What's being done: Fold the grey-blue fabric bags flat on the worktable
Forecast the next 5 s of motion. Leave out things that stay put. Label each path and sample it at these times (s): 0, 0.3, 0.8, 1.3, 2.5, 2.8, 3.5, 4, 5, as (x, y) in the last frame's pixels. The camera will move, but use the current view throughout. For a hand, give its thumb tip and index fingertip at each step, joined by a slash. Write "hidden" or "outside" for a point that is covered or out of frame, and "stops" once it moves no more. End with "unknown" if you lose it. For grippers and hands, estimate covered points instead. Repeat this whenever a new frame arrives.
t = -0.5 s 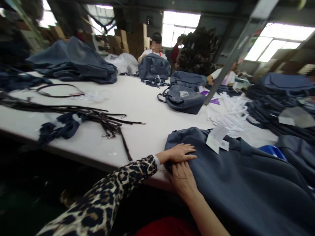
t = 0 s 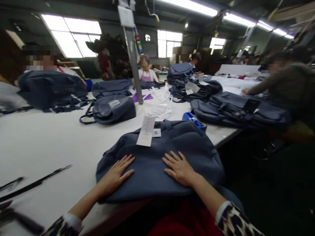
grey-blue fabric bag with paper tags: (157, 159) (138, 169) (141, 165) (148, 160) (150, 137) (153, 136) (141, 144) (121, 164) (115, 167)
left hand: (131, 170)/(134, 158) (102, 186)/(110, 172) (167, 146)/(169, 137) unknown
right hand: (165, 170)/(162, 159) (142, 181)/(141, 165) (139, 181)/(138, 166) (209, 158)/(203, 154) (185, 150)/(179, 144) (181, 158)/(186, 143) (175, 160)/(176, 151) (169, 158)/(168, 146) (162, 157)/(163, 150)

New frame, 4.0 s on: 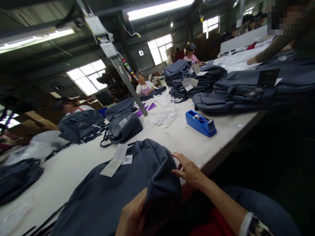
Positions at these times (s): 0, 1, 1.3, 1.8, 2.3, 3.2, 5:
grey-blue fabric bag with paper tags: (121, 187) (117, 190) (115, 190) (115, 189) (116, 189) (117, 194) (152, 161)
left hand: (151, 206)/(158, 192) (149, 215)/(150, 192) (152, 208)/(154, 186) (148, 204)/(154, 187) (150, 207)/(159, 187) (154, 220)/(152, 204) (144, 191)/(145, 183)
right hand: (173, 169)/(170, 155) (167, 169)/(167, 160) (168, 204)/(165, 184) (167, 212)/(162, 184) (161, 200)/(163, 185) (160, 161)/(163, 160) (181, 180)/(180, 173)

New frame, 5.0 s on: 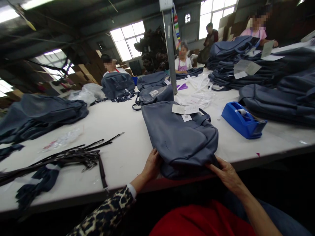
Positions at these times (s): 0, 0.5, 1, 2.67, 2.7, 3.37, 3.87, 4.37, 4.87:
grey-blue fabric bag with paper tags: (178, 136) (174, 134) (170, 134) (178, 135) (178, 135) (184, 137) (184, 133) (183, 132) (181, 132)
left hand: (164, 156)/(166, 151) (163, 163)/(159, 155) (155, 162)/(154, 158) (139, 133)/(143, 130) (137, 128)/(141, 125) (170, 134)/(171, 127) (173, 134)/(172, 126) stops
right hand: (206, 164)/(203, 157) (199, 168)/(196, 166) (187, 167)/(187, 162) (200, 163)/(206, 170) (200, 163)/(206, 170) unknown

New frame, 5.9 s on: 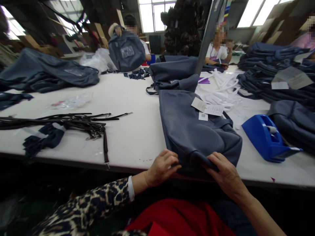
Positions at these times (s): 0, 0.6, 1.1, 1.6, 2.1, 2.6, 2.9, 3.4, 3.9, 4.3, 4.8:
grey-blue fabric bag with paper tags: (197, 131) (199, 131) (202, 133) (204, 132) (205, 132) (202, 130) (203, 130) (202, 133) (204, 136) (199, 137) (170, 137)
left hand: (181, 166)/(182, 159) (184, 175)/(188, 167) (185, 180)/(190, 168) (190, 184)/(194, 169) (191, 184)/(200, 172) (190, 181)/(201, 170) (191, 181)/(205, 173) (186, 173)/(192, 167) (183, 158)/(193, 153) (187, 166)/(189, 165) (207, 189)/(205, 173)
right hand: (208, 164)/(206, 164) (212, 172)/(209, 174) (211, 171)/(209, 172) (220, 172)/(222, 175) (210, 171)/(212, 169) (213, 162)/(217, 163) (213, 167)/(215, 166) (210, 179)/(204, 174) (200, 181)/(201, 167) (221, 186)/(213, 172) (239, 187)/(243, 173)

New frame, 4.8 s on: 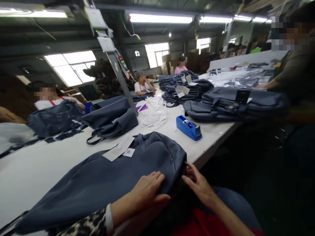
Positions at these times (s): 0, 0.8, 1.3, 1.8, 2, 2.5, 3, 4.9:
grey-blue fabric bag with paper tags: (116, 180) (128, 166) (124, 174) (123, 174) (128, 173) (122, 167) (115, 164) (123, 171)
left hand: (169, 198)/(163, 185) (176, 176)/(177, 158) (169, 190)/(173, 169) (163, 184)/(169, 174) (145, 161)/(150, 160) (109, 144)/(110, 147) (99, 149)/(99, 155) (113, 156)/(116, 157)
right hand: (185, 175)/(184, 162) (184, 151)/(182, 145) (166, 156)/(166, 147) (145, 139)/(145, 131) (143, 139)/(147, 135) (138, 139)/(146, 138) (151, 140)/(155, 139) unknown

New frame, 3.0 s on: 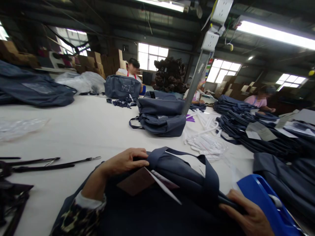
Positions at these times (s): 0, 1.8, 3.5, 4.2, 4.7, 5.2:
grey-blue fabric bag with paper tags: (155, 203) (158, 222) (200, 195) (175, 231) (165, 214) (164, 208)
left hand: (150, 163)/(143, 169) (155, 179)/(155, 180) (110, 96)/(106, 91) outside (157, 197)/(161, 175) (153, 193)/(158, 176)

